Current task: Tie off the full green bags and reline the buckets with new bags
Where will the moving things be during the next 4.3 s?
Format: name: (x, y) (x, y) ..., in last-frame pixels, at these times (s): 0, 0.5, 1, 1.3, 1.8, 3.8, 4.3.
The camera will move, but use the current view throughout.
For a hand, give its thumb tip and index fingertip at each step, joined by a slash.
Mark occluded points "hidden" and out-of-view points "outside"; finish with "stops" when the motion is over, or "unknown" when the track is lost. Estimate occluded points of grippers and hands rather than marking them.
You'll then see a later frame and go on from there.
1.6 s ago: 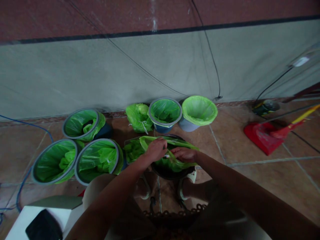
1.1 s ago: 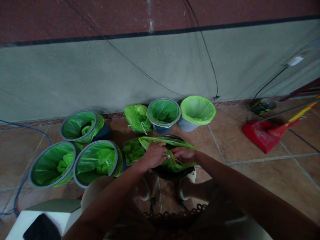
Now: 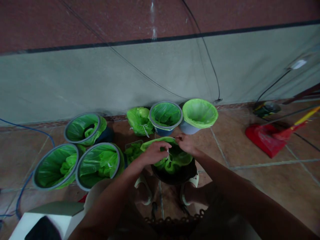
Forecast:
left hand: (168, 153)/(168, 154) (165, 131)/(163, 133) (170, 134)/(171, 133) (181, 151)/(182, 152) (168, 138)/(167, 142) (170, 143)/(171, 147) (169, 142)/(170, 144)
right hand: (175, 139)/(176, 142) (185, 129)/(186, 128) (169, 148)/(173, 154) (178, 135)/(176, 140) (188, 149)/(187, 148) unknown

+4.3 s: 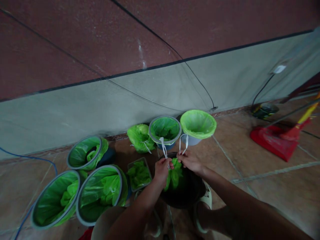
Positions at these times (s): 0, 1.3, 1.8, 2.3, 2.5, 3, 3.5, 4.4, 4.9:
left hand: (171, 159)/(172, 161) (174, 163)/(175, 162) (171, 163)/(177, 159) (171, 159)/(175, 159) (172, 159)/(176, 161) (173, 162)/(176, 165) (170, 159)/(171, 165) (178, 161)/(179, 164) (176, 158)/(173, 160)
right hand: (176, 157)/(177, 160) (180, 165)/(180, 169) (172, 165)/(172, 168) (175, 155)/(174, 157) (178, 153)/(176, 155) (178, 155)/(188, 159) (180, 155)/(184, 159) (177, 150)/(173, 152) (176, 161)/(178, 164)

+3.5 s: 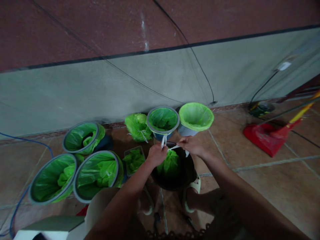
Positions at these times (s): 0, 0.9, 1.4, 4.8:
left hand: (166, 147)/(166, 153) (174, 148)/(174, 152) (171, 146)/(169, 148) (168, 155)/(167, 158)
right hand: (175, 144)/(180, 148) (173, 139)/(169, 140) (172, 148)/(173, 152) (171, 149)/(170, 146)

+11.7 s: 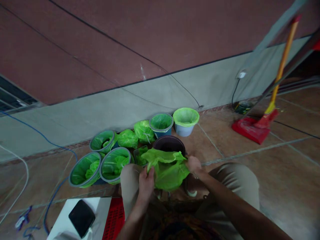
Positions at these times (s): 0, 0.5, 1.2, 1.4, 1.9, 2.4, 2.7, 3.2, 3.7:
empty green plastic bag: (166, 168) (166, 156) (167, 161) (168, 167) (192, 147) (183, 145) (185, 150) (191, 151) (190, 129)
left hand: (153, 167)/(154, 168) (129, 159)/(130, 158) (147, 154)/(148, 151) (158, 156)/(154, 149) (160, 157)/(160, 149) (146, 150)/(146, 149) (151, 154)/(153, 150) (142, 147)/(140, 140) (143, 148)/(142, 145)
right hand: (186, 161)/(185, 160) (202, 148)/(199, 146) (159, 164)/(158, 162) (169, 148)/(166, 149) (225, 113)/(218, 106) (229, 130)/(224, 126) (233, 133)/(228, 128) (236, 125)/(231, 119) (229, 158)/(226, 151)

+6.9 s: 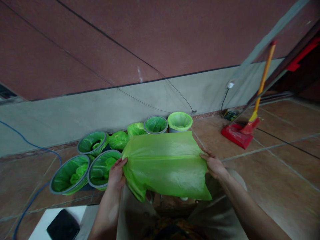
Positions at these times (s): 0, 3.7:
empty green plastic bag: (166, 165) (166, 159)
left hand: (128, 160)/(125, 159) (163, 143)/(166, 147)

